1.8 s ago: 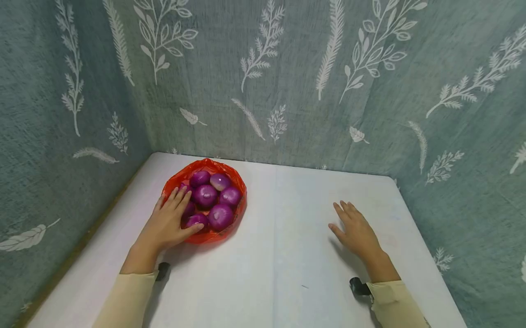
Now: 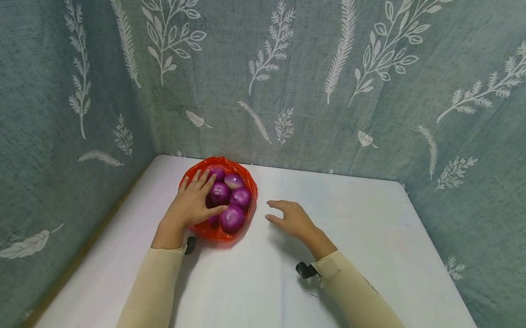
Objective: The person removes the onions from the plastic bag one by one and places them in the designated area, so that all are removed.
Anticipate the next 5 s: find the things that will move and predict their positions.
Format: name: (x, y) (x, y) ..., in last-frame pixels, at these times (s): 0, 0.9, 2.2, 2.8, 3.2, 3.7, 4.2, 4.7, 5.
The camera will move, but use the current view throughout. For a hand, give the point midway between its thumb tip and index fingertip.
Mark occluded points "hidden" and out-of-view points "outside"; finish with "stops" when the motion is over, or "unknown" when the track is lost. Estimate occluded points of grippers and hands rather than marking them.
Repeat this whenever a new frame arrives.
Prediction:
purple onion: (232, 219) (232, 217) (238, 214) (253, 208) (266, 203) (285, 199) (299, 196) stops
left hand: (215, 191) (204, 194) (196, 194) stops
right hand: (259, 209) (232, 212) (232, 210) (249, 205) (262, 200) (284, 195) (297, 192) stops

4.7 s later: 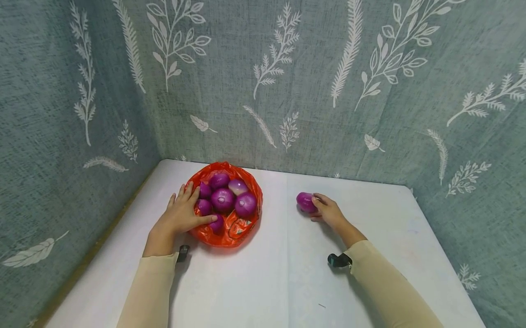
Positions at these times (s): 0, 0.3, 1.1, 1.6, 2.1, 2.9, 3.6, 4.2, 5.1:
right hand: (306, 196) (306, 195) (306, 195) (301, 197) (301, 195) (296, 192) (261, 196) (243, 198) (238, 203)

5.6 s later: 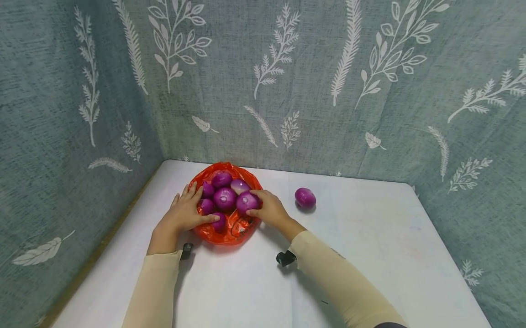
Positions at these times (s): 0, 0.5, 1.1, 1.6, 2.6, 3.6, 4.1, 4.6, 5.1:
purple onion: (248, 205) (255, 200) (270, 198) (290, 193) (320, 190) (335, 199) stops
right hand: (242, 200) (250, 197) (266, 194) (287, 190) (318, 188) (334, 194) stops

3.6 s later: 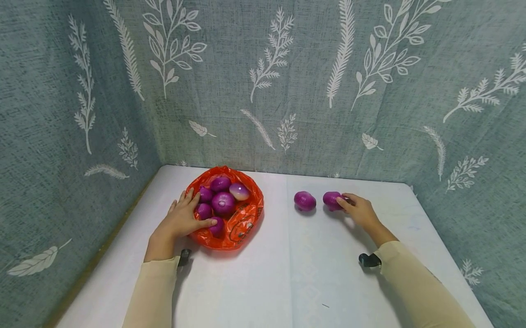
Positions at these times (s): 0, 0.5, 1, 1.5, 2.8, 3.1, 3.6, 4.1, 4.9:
purple onion: (216, 226) (216, 226) (216, 226) (216, 226) (216, 226) (216, 226) (216, 226) (216, 226) (235, 221)
right hand: (332, 196) (333, 197) (331, 198) (333, 199) (302, 187) (288, 189) (263, 200) (245, 209) (229, 216)

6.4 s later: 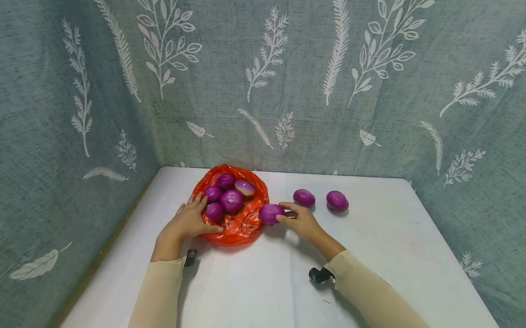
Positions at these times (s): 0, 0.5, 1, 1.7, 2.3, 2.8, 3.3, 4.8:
purple onion: (271, 214) (293, 204) (315, 207) (343, 205) (362, 202) (371, 201) (369, 201) (363, 201)
right hand: (270, 210) (294, 201) (315, 204) (342, 202) (363, 199) (371, 198) (369, 198) (374, 193)

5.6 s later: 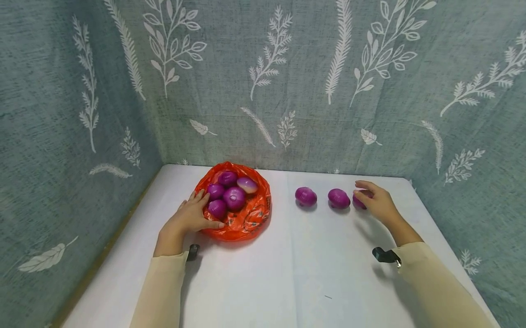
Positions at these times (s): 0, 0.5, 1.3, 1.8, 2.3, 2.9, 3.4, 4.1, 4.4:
purple onion: (234, 199) (234, 199) (234, 199) (234, 199) (234, 199) (236, 199) (236, 199) (245, 200) (250, 201)
right hand: (347, 186) (316, 185) (274, 190) (247, 194) (234, 195) (229, 199) (229, 199) (241, 198) (247, 198)

